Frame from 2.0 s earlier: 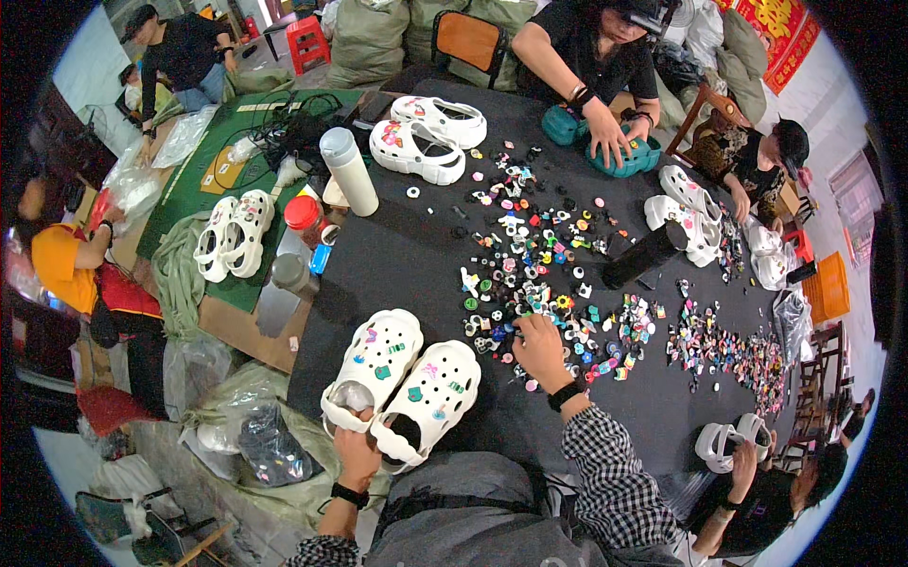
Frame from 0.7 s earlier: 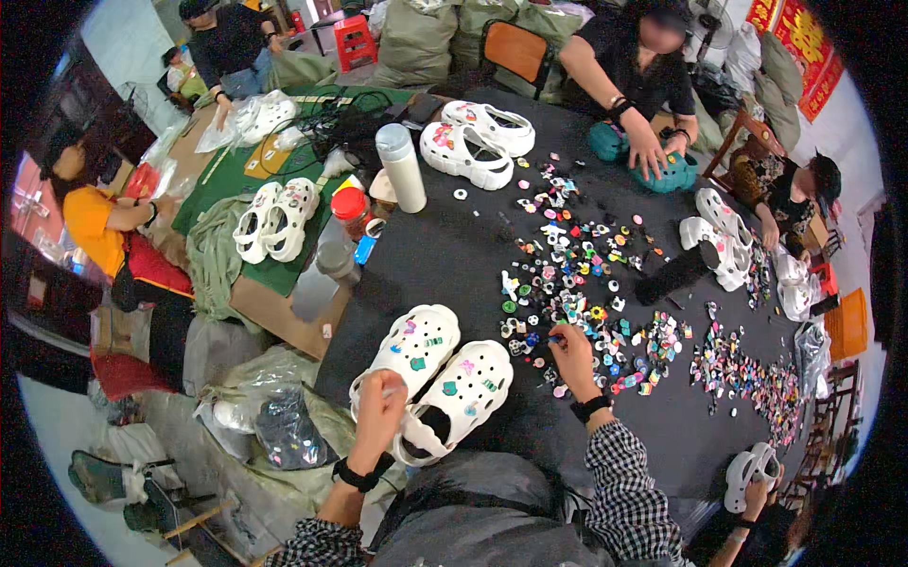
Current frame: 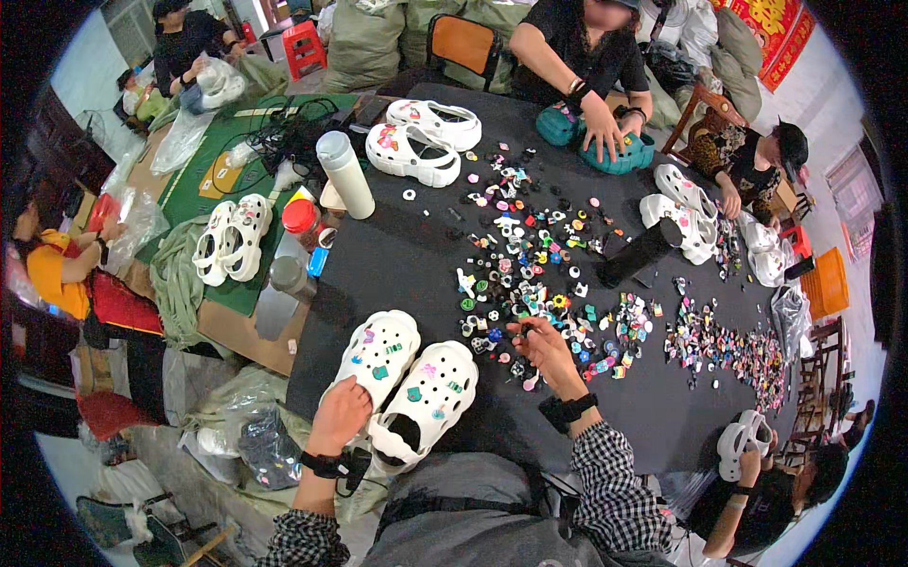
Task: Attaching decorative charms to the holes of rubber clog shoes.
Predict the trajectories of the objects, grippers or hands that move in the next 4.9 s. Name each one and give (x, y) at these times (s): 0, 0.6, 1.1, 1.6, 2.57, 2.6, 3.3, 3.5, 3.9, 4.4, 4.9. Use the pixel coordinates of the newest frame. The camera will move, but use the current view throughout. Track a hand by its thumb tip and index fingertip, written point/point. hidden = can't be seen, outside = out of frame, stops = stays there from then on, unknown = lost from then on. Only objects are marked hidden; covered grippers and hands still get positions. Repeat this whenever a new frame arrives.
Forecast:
left hand: (348, 381)/(362, 375) (364, 372)/(375, 362) (368, 377)/(380, 362) (373, 369)/(386, 357) (365, 362)/(385, 356) (366, 362)/(386, 356) (374, 365)/(388, 355) (375, 368)/(388, 358) (378, 370)/(387, 360) (375, 371)/(387, 366) (381, 367)/(394, 360)
right hand: (532, 332)/(521, 321) (511, 343)/(515, 329) (519, 342)/(521, 332) (540, 326)/(539, 317) (541, 316)/(537, 313) (542, 317)/(538, 314) (533, 322)/(533, 321) (530, 323)/(532, 322) (523, 327)/(523, 321) (476, 382)/(479, 358) (460, 401)/(475, 364)

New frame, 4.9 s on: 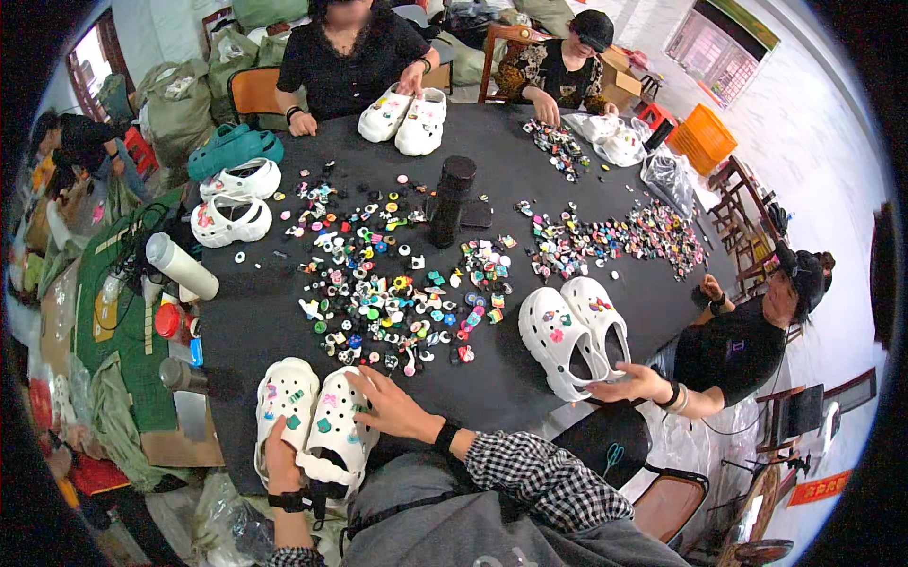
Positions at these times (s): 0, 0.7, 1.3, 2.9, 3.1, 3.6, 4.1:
white clog with green and purple charms (left shoe): (285, 408) (285, 424) (287, 419) (295, 427) (297, 424) (272, 434) (437, 363)
white clog with green and purple charms (right shoe): (339, 428) (351, 420) (354, 423) (361, 426) (360, 429) (335, 409) (512, 305)
left hand: (282, 418)/(292, 408) (272, 428)/(288, 411) (291, 435)/(297, 448) (297, 490)/(277, 475) (299, 489)/(283, 477) (286, 510)/(271, 493) (397, 465)/(375, 416)
right hand: (359, 415)/(351, 377) (334, 464)/(315, 435) (313, 430)/(291, 416) (329, 499)/(329, 488) (321, 498)/(322, 485) (313, 495)/(302, 478) (518, 394)/(515, 372)

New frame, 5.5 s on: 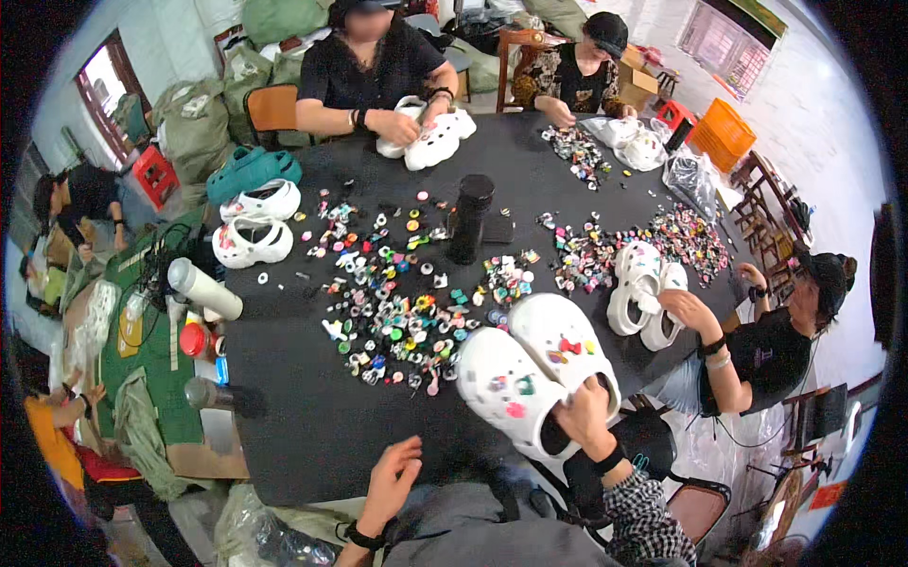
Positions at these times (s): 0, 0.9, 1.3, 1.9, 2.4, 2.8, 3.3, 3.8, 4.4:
white clog with green and pink charms: (511, 393) (320, 437) (328, 434) (325, 434) (322, 430) (327, 439) stops
white clog with red bow charm: (567, 354) (384, 425) stops
small blue shoe charm: hidden hidden hidden (474, 338) (471, 337) (471, 332) (476, 335) (458, 355) (422, 379)
left hand: (419, 462)/(418, 443) (299, 442)/(296, 422) (331, 433)/(318, 410) (365, 444)/(355, 410) (361, 458)/(357, 437) (386, 507)/(389, 484) (392, 476)/(385, 451) (387, 415)/(399, 400) (392, 417)/(400, 403)
right hand: (555, 399)/(554, 370) (376, 444)/(380, 432) (421, 452)/(408, 426) (484, 340)/(482, 335) (474, 341)/(471, 333) (473, 338)/(473, 330) (475, 341)/(474, 334) (461, 359)/(459, 351) (427, 381)/(421, 373)

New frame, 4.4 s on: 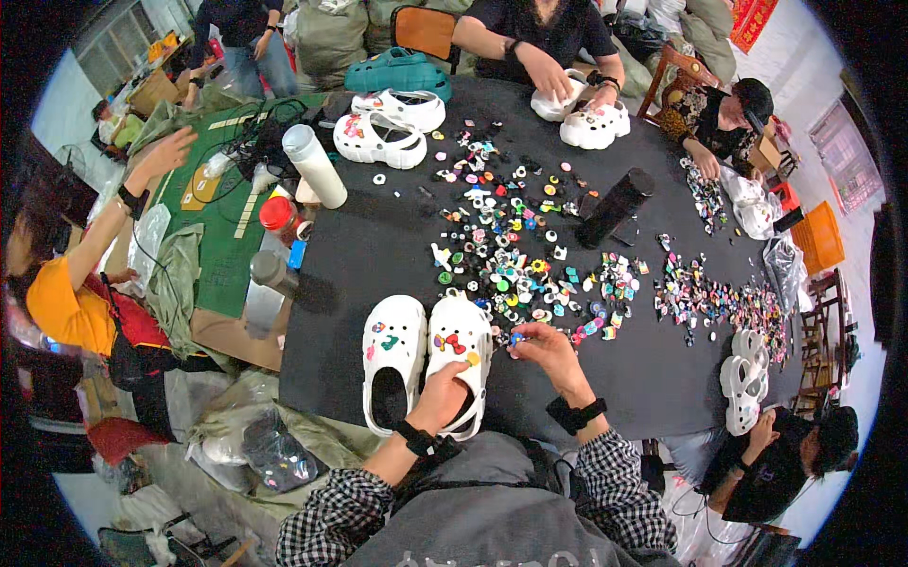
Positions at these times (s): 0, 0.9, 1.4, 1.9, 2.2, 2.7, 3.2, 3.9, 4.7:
small blue shoe charm: (515, 339) (519, 346) (495, 348) (546, 334) (568, 323) (570, 315) hidden hidden hidden
right hand: (520, 343)/(515, 333) (522, 350)/(521, 338) (495, 356)/(495, 342) (546, 341)/(550, 331) (563, 328)/(569, 320) (570, 311)/(572, 309) (573, 295)/(581, 293) (578, 281)/(576, 269) (572, 275)/(568, 267)

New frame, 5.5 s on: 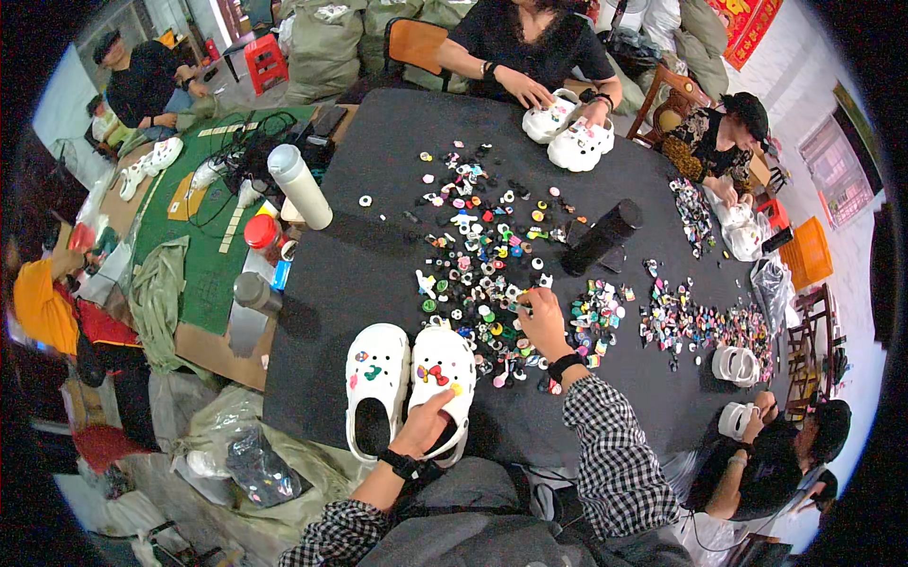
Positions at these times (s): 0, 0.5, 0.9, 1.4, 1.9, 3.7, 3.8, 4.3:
left hand: (449, 392)/(457, 381) (452, 392)/(462, 391) (455, 395)/(462, 389) (448, 388)/(457, 384) (456, 402)/(463, 400) stops
right hand: (524, 308)/(524, 301) (507, 285)/(502, 277) (523, 285)/(527, 278) (468, 358)/(469, 348) (468, 372)/(471, 365) (456, 381)/(450, 337) stops

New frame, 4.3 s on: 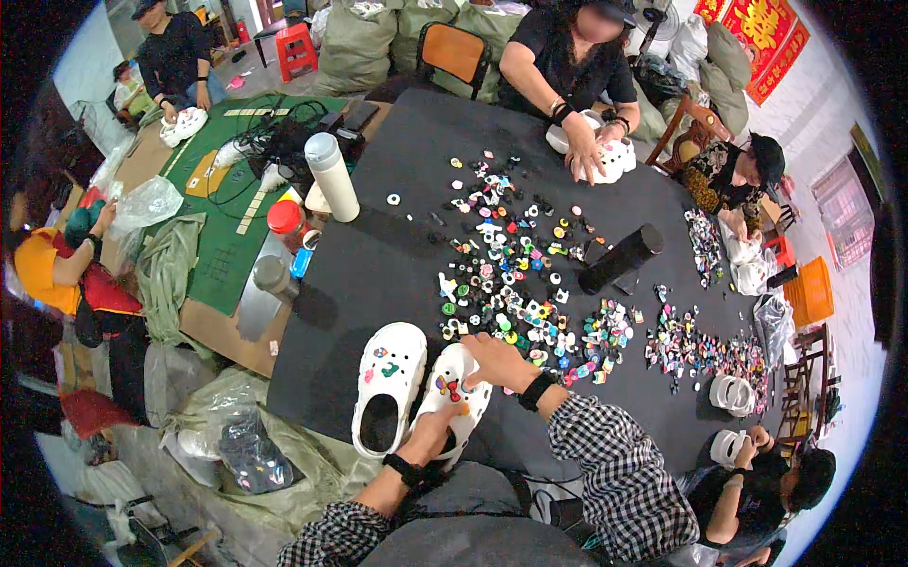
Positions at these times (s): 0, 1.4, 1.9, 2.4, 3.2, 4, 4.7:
left hand: (463, 411)/(467, 405) (463, 348)/(474, 347) (475, 557)/(477, 546) (415, 368)/(423, 361) (389, 381)/(409, 374) (396, 390)/(408, 383) (397, 393)/(405, 384)
right hand: (469, 386)/(466, 343) (479, 369)/(471, 342) (508, 361)/(506, 331) (488, 381)/(490, 350) (533, 303)/(526, 292) stops

